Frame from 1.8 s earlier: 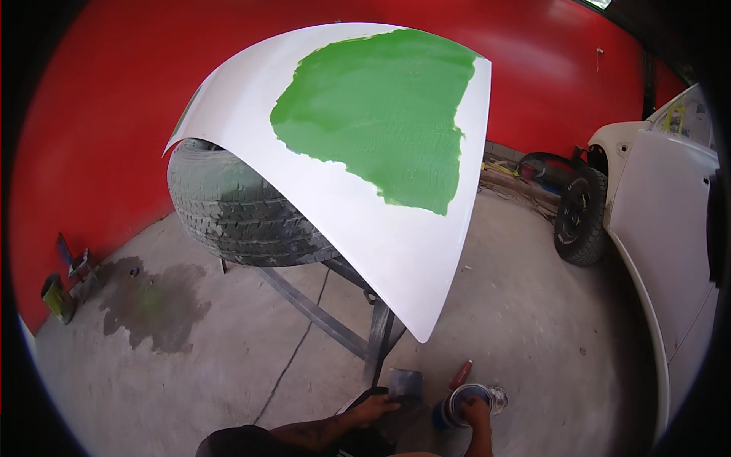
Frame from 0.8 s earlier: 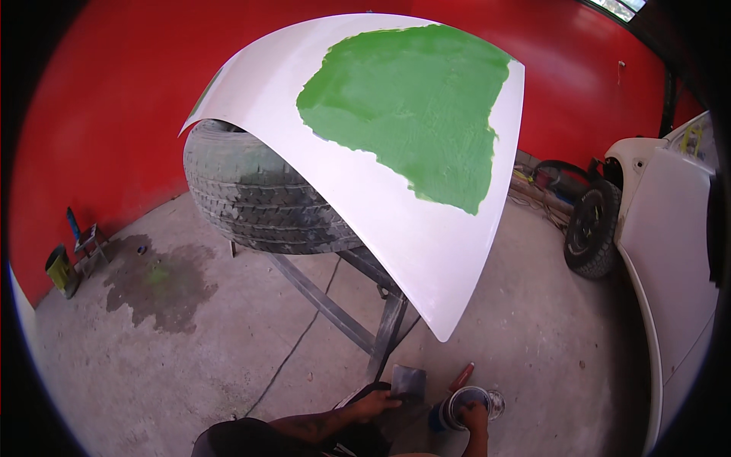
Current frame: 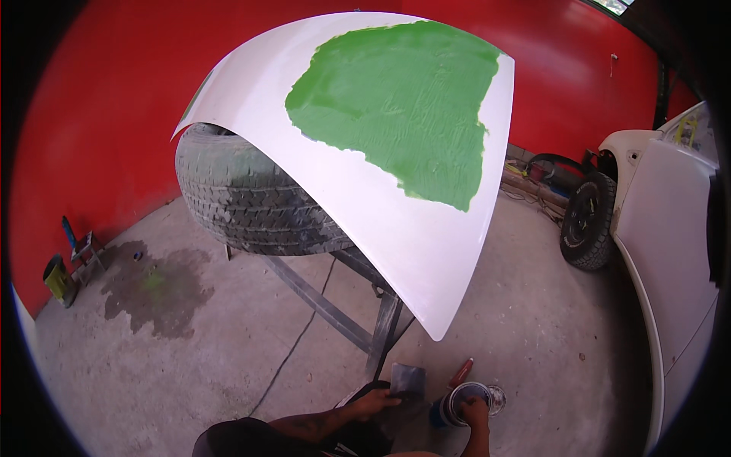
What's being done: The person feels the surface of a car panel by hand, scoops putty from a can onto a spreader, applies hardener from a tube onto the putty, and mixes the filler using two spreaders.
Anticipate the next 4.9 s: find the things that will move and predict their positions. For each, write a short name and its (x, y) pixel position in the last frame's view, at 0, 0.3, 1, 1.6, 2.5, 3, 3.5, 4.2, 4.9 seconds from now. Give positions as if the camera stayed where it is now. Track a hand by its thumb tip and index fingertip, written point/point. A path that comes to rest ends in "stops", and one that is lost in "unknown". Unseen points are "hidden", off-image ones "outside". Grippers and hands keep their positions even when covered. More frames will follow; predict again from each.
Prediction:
small blue-gray metal spreader: (408, 378) (408, 379) (406, 379) (408, 378) (406, 378) (405, 378) (407, 377) (398, 379) (423, 387)
right hand: (461, 405)/(469, 400) (461, 404)/(469, 401) (459, 403)/(467, 400) (460, 403)/(467, 400) (459, 403)/(466, 400) (459, 404)/(467, 401) (461, 403)/(468, 399) (462, 403)/(470, 399) (441, 406)/(448, 403)

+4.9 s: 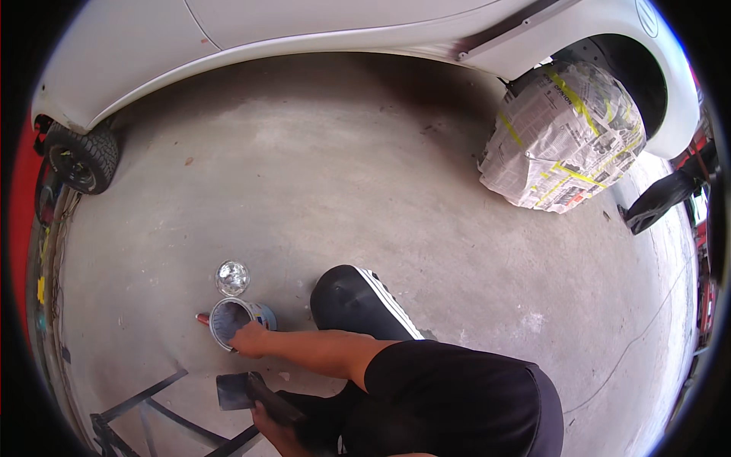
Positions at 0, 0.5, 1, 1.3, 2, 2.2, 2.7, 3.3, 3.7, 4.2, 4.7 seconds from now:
large dark metal spreader: (272, 402) (258, 385) (246, 391) (244, 375) (219, 362) (212, 358) (195, 338) (193, 314) (193, 317) (200, 320) (200, 325)
small blue-gray metal spreader: (234, 391) (228, 381) (219, 380) (212, 347) (240, 333) (237, 336) (254, 349) (237, 335) (237, 337) (245, 338) (245, 339)
left hand: (254, 401)/(258, 394) (243, 388)/(248, 378) (235, 394)/(243, 392) (262, 370)/(253, 365) (199, 362)/(215, 363) (210, 368)/(225, 360) (196, 353)/(201, 352) (280, 345)/(280, 339) (344, 358)/(352, 365) (320, 335)/(331, 330) (297, 355)/(298, 345)
right hand: (245, 355)/(239, 346) (244, 348)/(241, 343) (229, 363)/(221, 346) (231, 355)/(218, 332) (241, 332)/(231, 315) (243, 336)/(221, 318) (229, 343)/(227, 330) (226, 324)/(228, 312) (225, 328)/(224, 317) (230, 330)/(233, 317) (228, 332)/(231, 320)

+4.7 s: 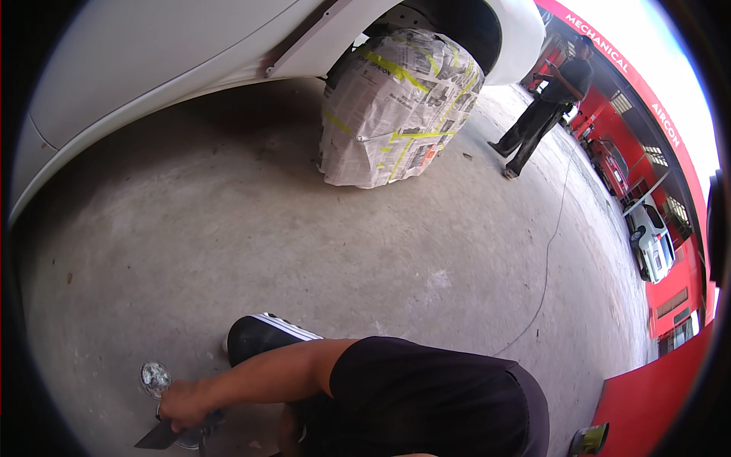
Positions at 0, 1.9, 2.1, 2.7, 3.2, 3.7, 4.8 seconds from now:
large dark metal spreader: (159, 436) (131, 427) (133, 425) outside outside outside outside
small blue-gray metal spreader: (199, 430) (186, 438) (188, 434) outside outside outside outside
long narrow metal putty scraper: hidden hidden hidden hidden hidden (205, 448) (153, 424)
left hand: (257, 419)/(252, 409) (209, 409)/(203, 393) outside/(173, 445) outside outside outside outside
right hand: (182, 431)/(178, 419) (153, 423)/(159, 413) (157, 422)/(160, 418) outside outside (206, 448)/(189, 438) (139, 416)/(138, 413)

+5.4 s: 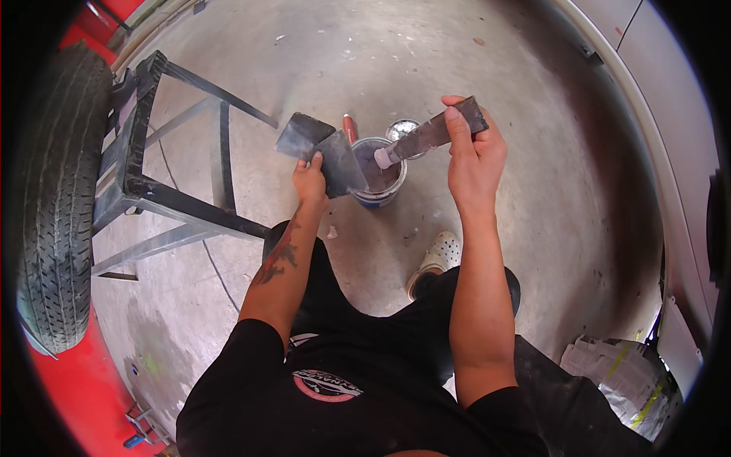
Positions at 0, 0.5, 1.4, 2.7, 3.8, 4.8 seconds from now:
large dark metal spreader: (339, 166) (347, 157) (356, 153) (342, 164) (355, 151) (335, 248)
small blue-gray metal spreader: (303, 137) (306, 130) (314, 127) (301, 141) (314, 129) (315, 193)
long narrow metal putty scraper: (431, 133) (431, 133) (427, 132) (432, 135) (425, 137) (409, 152)
left hand: (318, 153)/(316, 148) (321, 145)/(320, 142) (331, 141)/(331, 137) (319, 155)/(316, 149) (331, 141)/(337, 137) (321, 225)/(337, 220)
right hand: (453, 110)/(448, 106) (463, 110)/(455, 107) (449, 109)/(443, 104) (466, 106)/(457, 103) (444, 113)/(438, 109) (331, 192)/(319, 169)

